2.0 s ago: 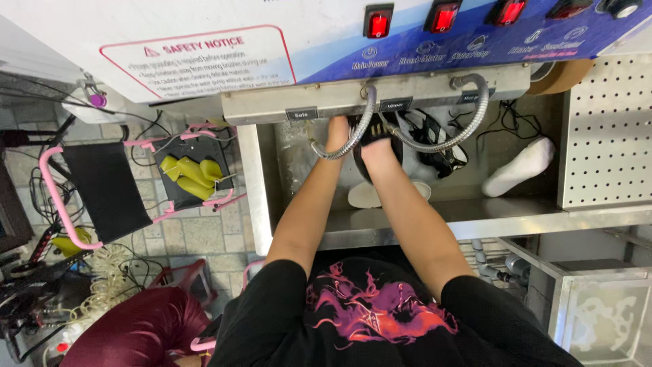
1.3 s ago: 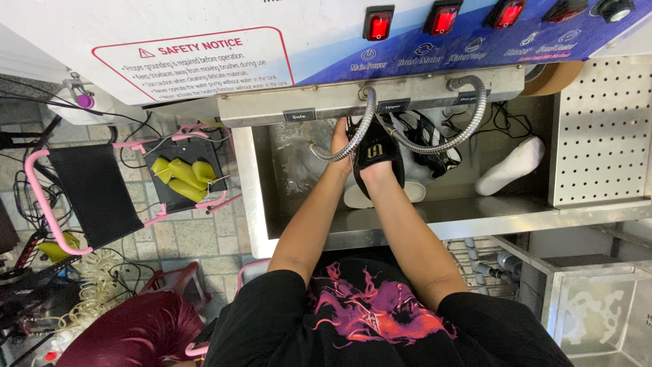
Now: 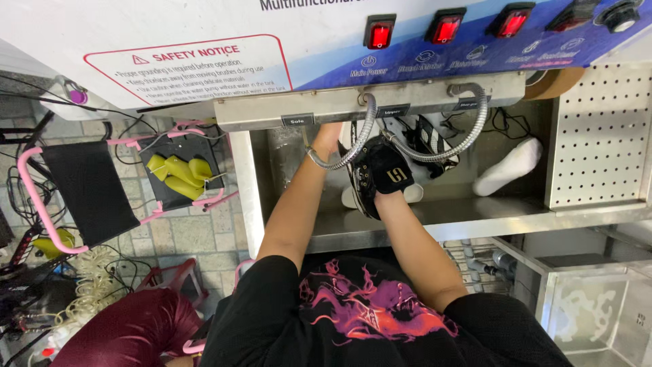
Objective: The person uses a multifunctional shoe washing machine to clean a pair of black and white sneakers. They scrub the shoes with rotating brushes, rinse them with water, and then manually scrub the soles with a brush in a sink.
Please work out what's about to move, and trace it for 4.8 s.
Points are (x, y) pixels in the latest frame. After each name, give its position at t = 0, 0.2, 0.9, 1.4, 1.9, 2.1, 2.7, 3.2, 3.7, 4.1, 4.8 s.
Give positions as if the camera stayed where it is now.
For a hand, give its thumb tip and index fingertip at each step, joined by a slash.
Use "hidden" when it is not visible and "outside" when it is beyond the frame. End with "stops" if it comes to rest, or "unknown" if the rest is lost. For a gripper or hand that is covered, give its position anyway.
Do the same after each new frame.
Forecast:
black and white sneaker: (377, 168) (376, 160) (384, 142) (392, 155) (382, 148) (377, 148) (368, 150) (363, 152) (355, 144) (357, 140) (363, 142)
left hand: (344, 93)/(350, 87) (348, 93)/(346, 84) (331, 82)/(341, 72) (343, 98)/(345, 89) (343, 93)/(346, 87) (333, 99)/(346, 93) (360, 123)/(362, 112) (350, 129)/(352, 132) (335, 132)/(341, 123) (342, 122)/(346, 116) (344, 131)/(346, 125)
right hand: (387, 134)/(374, 124) (381, 123)/(366, 112) (378, 107)/(361, 95) (375, 133)/(363, 123) (392, 118)/(381, 110) (390, 114)/(377, 106) (401, 112)/(391, 106) (391, 111)/(392, 119) (376, 117)/(373, 124) (373, 132)/(373, 123) (379, 139)/(377, 123)

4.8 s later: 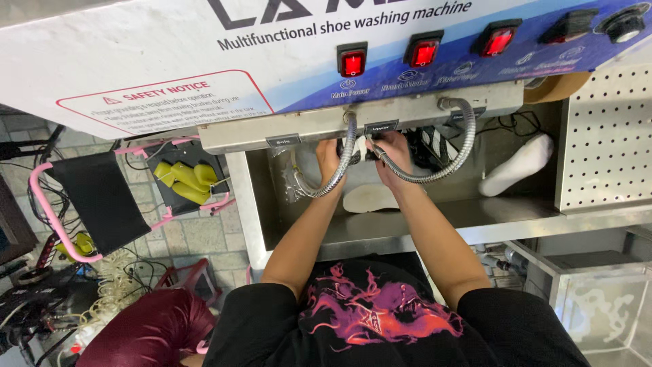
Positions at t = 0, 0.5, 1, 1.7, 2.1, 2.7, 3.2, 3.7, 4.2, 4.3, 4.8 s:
black and white sneaker: (357, 149) (358, 143) (363, 155) (355, 171) (353, 160) (349, 161) (348, 156) (358, 173) (370, 175) (369, 175) (358, 152)
left hand: (337, 138)/(339, 131) (342, 138)/(347, 143) (352, 144)/(348, 133) (342, 139)/(347, 142) (323, 123)/(336, 121) (324, 144)/(332, 136) (318, 139)/(345, 135) (352, 152)/(351, 138) (360, 153)/(361, 149) (358, 157)/(357, 156) (341, 162)/(356, 146)
right hand: (372, 146)/(370, 130) (373, 135)/(375, 125) (367, 139)/(364, 129) (362, 148)/(362, 137) (374, 127)/(374, 108) (370, 136)/(366, 126) (381, 153)/(381, 133) (382, 102)/(378, 95) (385, 132)/(386, 133) (381, 185)/(402, 151) (392, 121)/(393, 113)

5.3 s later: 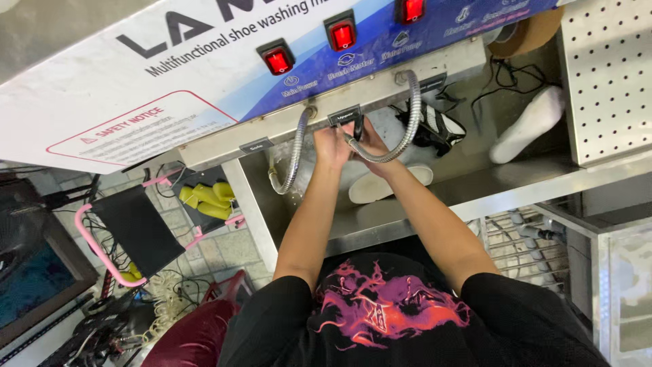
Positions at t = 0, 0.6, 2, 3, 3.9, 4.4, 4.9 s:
black and white sneaker: (352, 128) (362, 131) (354, 146) (373, 142) (347, 163) (329, 172) (332, 166)
perforated metal tray: (613, 77) (613, 77) (613, 77) (613, 77) (623, 58) (543, 102) (535, 100)
left hand: (328, 112)/(340, 101) (306, 113)/(323, 89) (329, 139)/(346, 122) (345, 146)/(361, 141) (321, 164)/(341, 154) (310, 175)/(326, 166) (326, 171)/(315, 147)
right hand: (349, 139)/(355, 111) (349, 134)/(354, 110) (359, 169)/(376, 132) (389, 155)/(382, 136) (559, 94)/(575, 55) (475, 125)/(486, 92) (461, 213)/(480, 199)

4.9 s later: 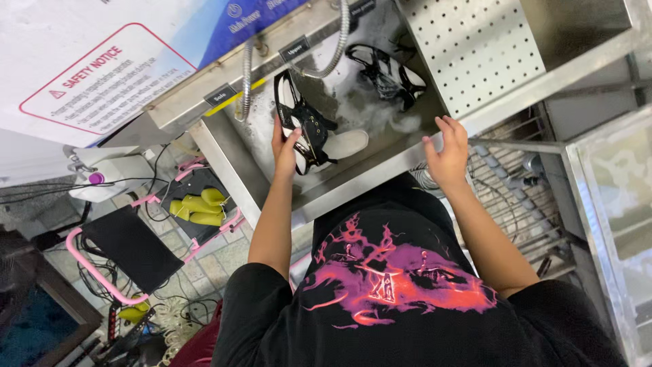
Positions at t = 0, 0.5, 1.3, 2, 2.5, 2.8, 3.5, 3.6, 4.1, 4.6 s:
black and white sneaker: (303, 124) (360, 107) outside outside outside outside outside outside outside outside
left hand: (297, 129)/(284, 110) (334, 104)/(357, 107) (583, 28)/outside outside (478, 30)/(472, 23) (456, 55)/(449, 49) (450, 71)/(442, 66) (445, 76)/(438, 70) (440, 68)/(427, 43) (441, 62)/(415, 41)
right hand: (426, 138)/(439, 118) (413, 125)/(408, 114) outside outside outside outside outside outside outside outside

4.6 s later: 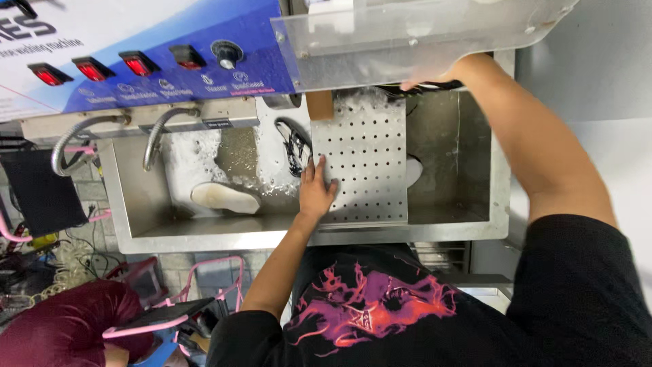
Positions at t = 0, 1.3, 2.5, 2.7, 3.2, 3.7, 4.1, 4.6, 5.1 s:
left hand: (336, 182)/(321, 156) (395, 87)/(370, 63) (282, 198)/(275, 187) (282, 197)/(275, 188) (282, 198)/(277, 189) stops
right hand: (408, 88)/(416, 64) (432, 103)/(441, 50) (428, 74)/(430, 53) (434, 74)/(438, 62) (435, 73)/(435, 46) (426, 97)/(433, 66) (434, 103)/(464, 93) (434, 83)/(447, 77) (401, 91)/(405, 63)

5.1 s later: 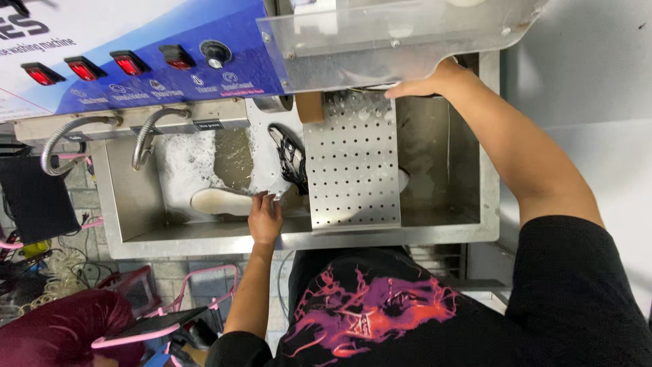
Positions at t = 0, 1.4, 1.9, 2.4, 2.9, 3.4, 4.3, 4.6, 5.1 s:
black and white sneaker: (397, 89) (389, 87) (404, 87) (444, 87) (438, 97) (443, 92) (444, 89) (444, 82) (433, 84)
left hand: (276, 202)/(274, 195) (276, 202)/(273, 197) (340, 191)/(335, 173) (440, 104)/(441, 59) (434, 116)/(441, 59) (439, 114)/(442, 55) (437, 110)/(439, 51) (437, 103)/(438, 49) (392, 111)/(380, 93)
right hand: (391, 95)/(395, 68) (406, 97)/(415, 73) (417, 103)/(425, 69) (432, 116)/(457, 67) (419, 127)/(441, 88) (431, 114)/(453, 69) (436, 110)/(458, 60) (442, 104)/(457, 55) (424, 90)/(435, 39)

